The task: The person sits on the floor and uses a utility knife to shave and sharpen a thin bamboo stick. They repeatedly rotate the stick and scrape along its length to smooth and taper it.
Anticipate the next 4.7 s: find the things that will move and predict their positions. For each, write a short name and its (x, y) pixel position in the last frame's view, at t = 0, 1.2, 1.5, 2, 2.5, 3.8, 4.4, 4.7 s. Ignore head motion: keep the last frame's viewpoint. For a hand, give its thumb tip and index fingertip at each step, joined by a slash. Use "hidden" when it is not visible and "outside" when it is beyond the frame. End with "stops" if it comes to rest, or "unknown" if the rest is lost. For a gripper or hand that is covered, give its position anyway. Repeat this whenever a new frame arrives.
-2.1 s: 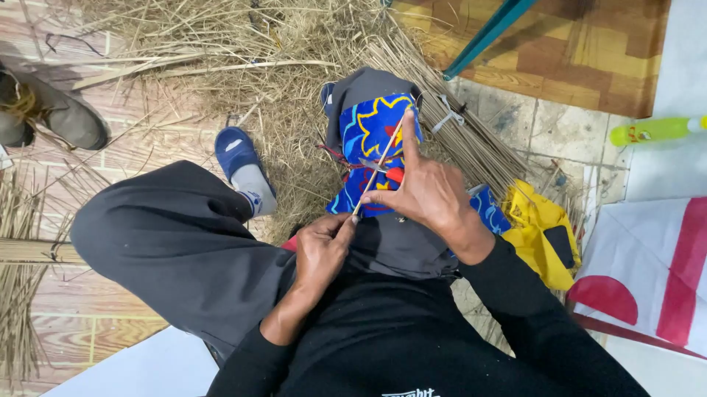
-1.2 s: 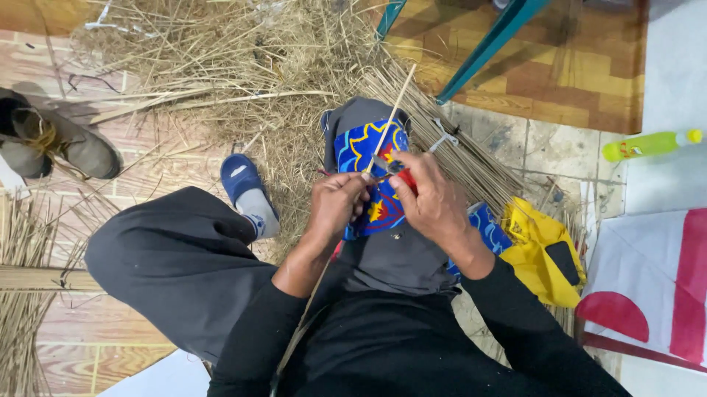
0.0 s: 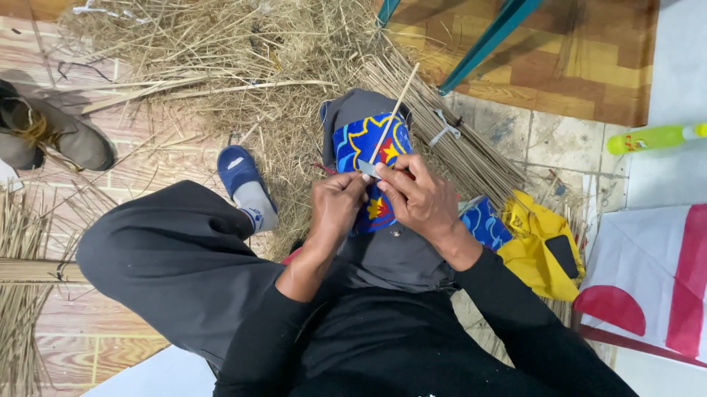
thin bamboo stick: (341, 224) (329, 263) (343, 222) (317, 290) (335, 236) stops
red utility knife: (398, 184) (402, 177) (401, 180) (401, 176) (414, 180) (393, 190) (393, 189) (390, 195)
left hand: (366, 179)/(371, 185) (352, 226)/(356, 225) (364, 175)/(370, 176) (333, 258)/(338, 256) (347, 205)/(354, 207) (355, 181)/(364, 192) (354, 190)/(364, 199) (353, 190)/(361, 198)
right hand: (382, 184)/(376, 169) (387, 180)/(382, 164) (383, 182)/(378, 168) (387, 179)/(384, 164) (404, 176)/(401, 161) (379, 191)/(373, 177) (377, 191)/(372, 176) (376, 195)/(369, 183)

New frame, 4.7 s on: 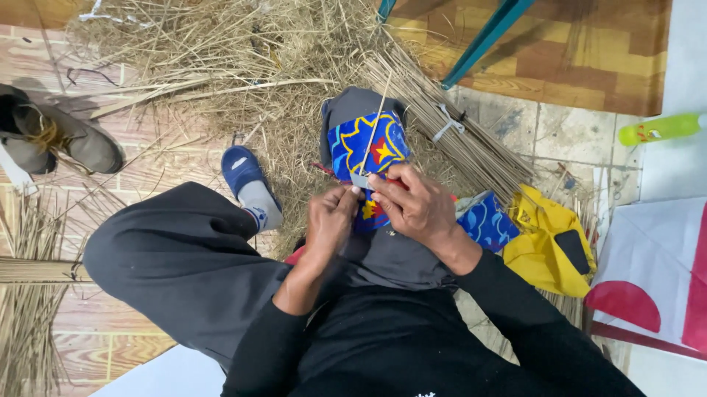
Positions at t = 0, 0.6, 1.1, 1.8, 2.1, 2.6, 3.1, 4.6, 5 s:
thin bamboo stick: (337, 236) (335, 246) (333, 251) (324, 288) (325, 261) (339, 255) (345, 240) (327, 267) (318, 292)
red utility knife: (391, 194) (395, 187) (394, 186) (399, 180) (411, 184) (388, 218) (400, 210) (399, 193) (401, 190)
left hand: (354, 189)/(363, 197) (352, 198)/(363, 209) (349, 209)/(358, 217) (324, 283)/(333, 297) (323, 251)/(336, 262) (341, 242)/(354, 253) (352, 231)/(357, 228) (340, 231)/(349, 241) (329, 259)/(338, 268)
right hand: (376, 194)/(370, 182) (380, 188)/(375, 174) (380, 189)/(377, 176) (386, 183)/(384, 164) (386, 185)/(388, 169) (358, 211)/(360, 210) (371, 196)/(370, 196) (387, 197)/(383, 182) (390, 194)/(387, 179)

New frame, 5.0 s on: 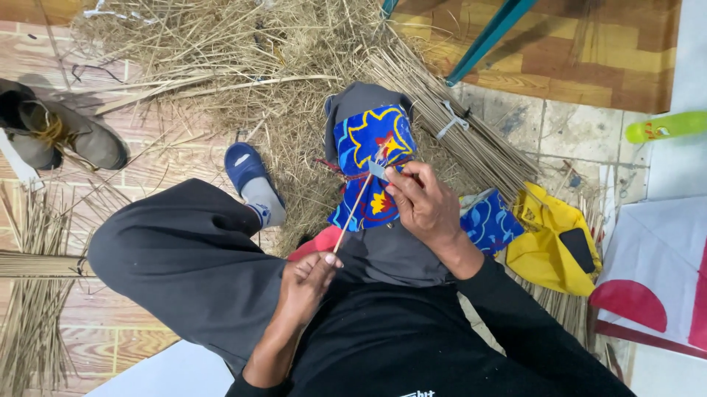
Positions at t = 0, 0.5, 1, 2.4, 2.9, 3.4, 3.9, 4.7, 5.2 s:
thin bamboo stick: (319, 287) (283, 281) (279, 195) (357, 140) (383, 124) (384, 121) (388, 118) (395, 113) (400, 108)
red utility knife: (402, 185) (423, 175) (376, 229) (399, 202) (388, 191) (386, 187) (388, 185) stops
left hand: (330, 254)/(339, 264) (282, 288)/(286, 281) (300, 207)/(290, 215) (340, 205)/(349, 200) (355, 191)/(359, 196) (352, 194)/(355, 195) (351, 200)/(351, 201) (357, 196)/(355, 195) (341, 223)/(340, 214)
right hand: (392, 189)/(388, 174) (412, 172)/(397, 168) (355, 240)/(357, 236) (387, 202)/(387, 178) (377, 195)/(371, 182) (374, 189)/(369, 177) (374, 190)/(372, 176) stops

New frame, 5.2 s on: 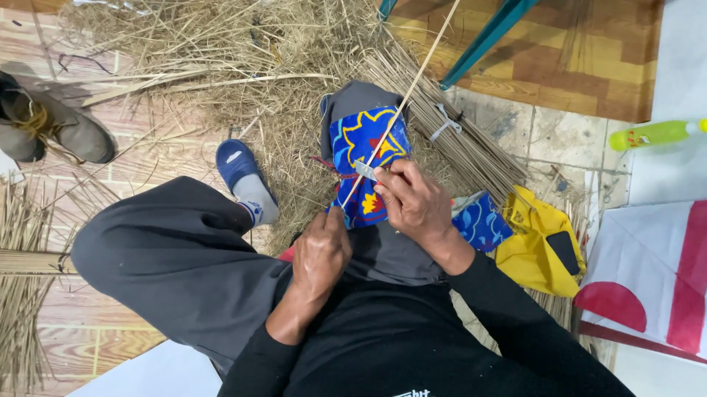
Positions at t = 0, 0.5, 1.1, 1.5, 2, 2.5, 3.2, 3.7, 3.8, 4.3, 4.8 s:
thin bamboo stick: (401, 107) (400, 114) (381, 146) (359, 180) (354, 183) (310, 257) (284, 252) (364, 166) (363, 166) (372, 156) (365, 155)
red utility knife: (392, 184) (397, 182) (397, 180) (398, 179) (397, 183) (397, 180) (410, 177) (428, 141) (424, 135) (434, 109) (431, 109)
left hand: (340, 221)/(339, 212) (324, 253)/(323, 242) (285, 306)/(284, 293) (336, 250)/(315, 230) (367, 181)/(362, 183) (301, 273)/(300, 265) (276, 276)/(276, 270) (373, 159)/(375, 156) (372, 160)/(377, 156) (344, 209)/(345, 202) (329, 211)/(332, 210)
right hand: (378, 187)/(375, 175) (383, 185)/(383, 172) (385, 183)/(382, 165) (388, 180)/(386, 165) (383, 183)/(381, 171) (386, 184)/(385, 167) (399, 173)/(399, 156) (407, 126)/(411, 118) (403, 119)/(412, 112) (407, 101)/(423, 88) (443, 81)/(433, 79)

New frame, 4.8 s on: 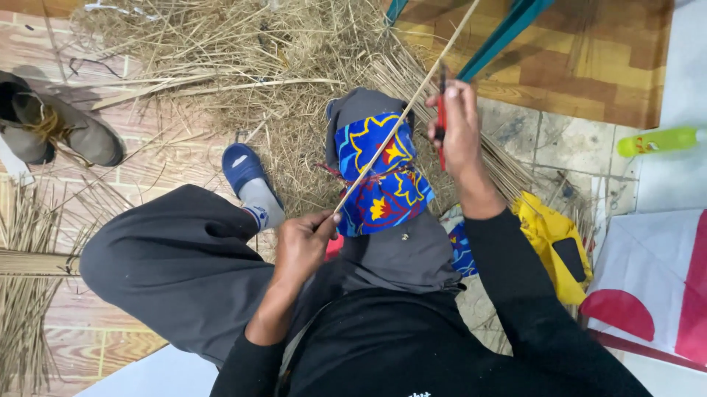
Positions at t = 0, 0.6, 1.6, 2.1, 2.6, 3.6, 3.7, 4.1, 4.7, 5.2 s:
thin bamboo stick: (373, 161) (395, 131) (401, 126) (402, 121) (393, 137) (383, 152) (379, 162) (370, 172) (355, 198) (327, 231)
red utility knife: (441, 116) (398, 182) (400, 184) (398, 180) (401, 182) (400, 180) (403, 177) stops
left hand: (337, 217)/(340, 215) (358, 183)/(361, 182) (361, 183)/(365, 183) (361, 179)/(365, 179) (344, 209)/(345, 205) (360, 190)/(355, 190) (354, 202)/(349, 201) (350, 224)/(336, 218) (347, 217)/(345, 213) (338, 239)/(317, 229)
right hand: (453, 88)/(442, 86) (387, 186)/(381, 170) (389, 187)/(381, 172) (385, 183)/(381, 169) (387, 184)/(382, 169) stops

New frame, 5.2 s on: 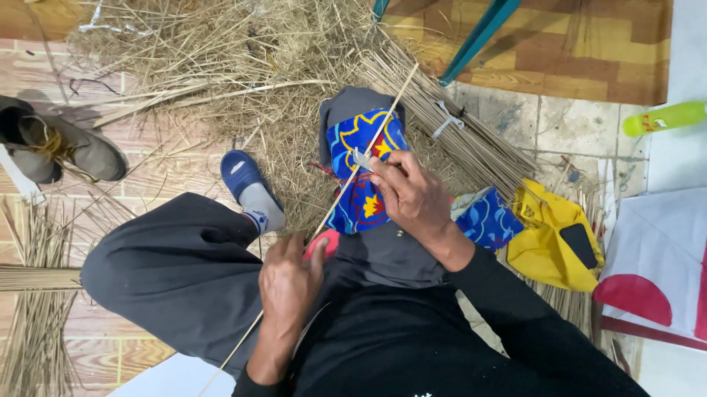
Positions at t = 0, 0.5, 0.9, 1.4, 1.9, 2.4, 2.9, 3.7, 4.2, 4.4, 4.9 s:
thin bamboo stick: (316, 232) (315, 235) (302, 270) (271, 309) (337, 223) (377, 160) (380, 165) (380, 157) (364, 161) (365, 160) (360, 167)
red utility knife: (390, 175) (389, 176) (390, 176) (399, 171) (396, 182) (455, 99) (450, 95) (428, 107) (393, 181) (390, 180) (387, 177)
left hand: (327, 239)/(307, 231) (354, 185)/(351, 185) (332, 226)/(331, 219) (280, 297)/(276, 289) (346, 211)/(357, 211) (318, 240)/(323, 232) (334, 236)/(334, 229) (356, 207)/(358, 201) (358, 182)/(365, 181) (361, 179)/(366, 180) (352, 186)/(359, 185)
right hand: (375, 180)/(369, 164) (373, 179)/(370, 162) (374, 180)/(370, 164) (384, 172)/(384, 157) (371, 168)/(362, 164) (450, 74)/(439, 76) (447, 69)/(436, 73) (417, 87)/(409, 92) (383, 185)/(377, 170) (379, 184)/(375, 169) (375, 182)/(372, 169)

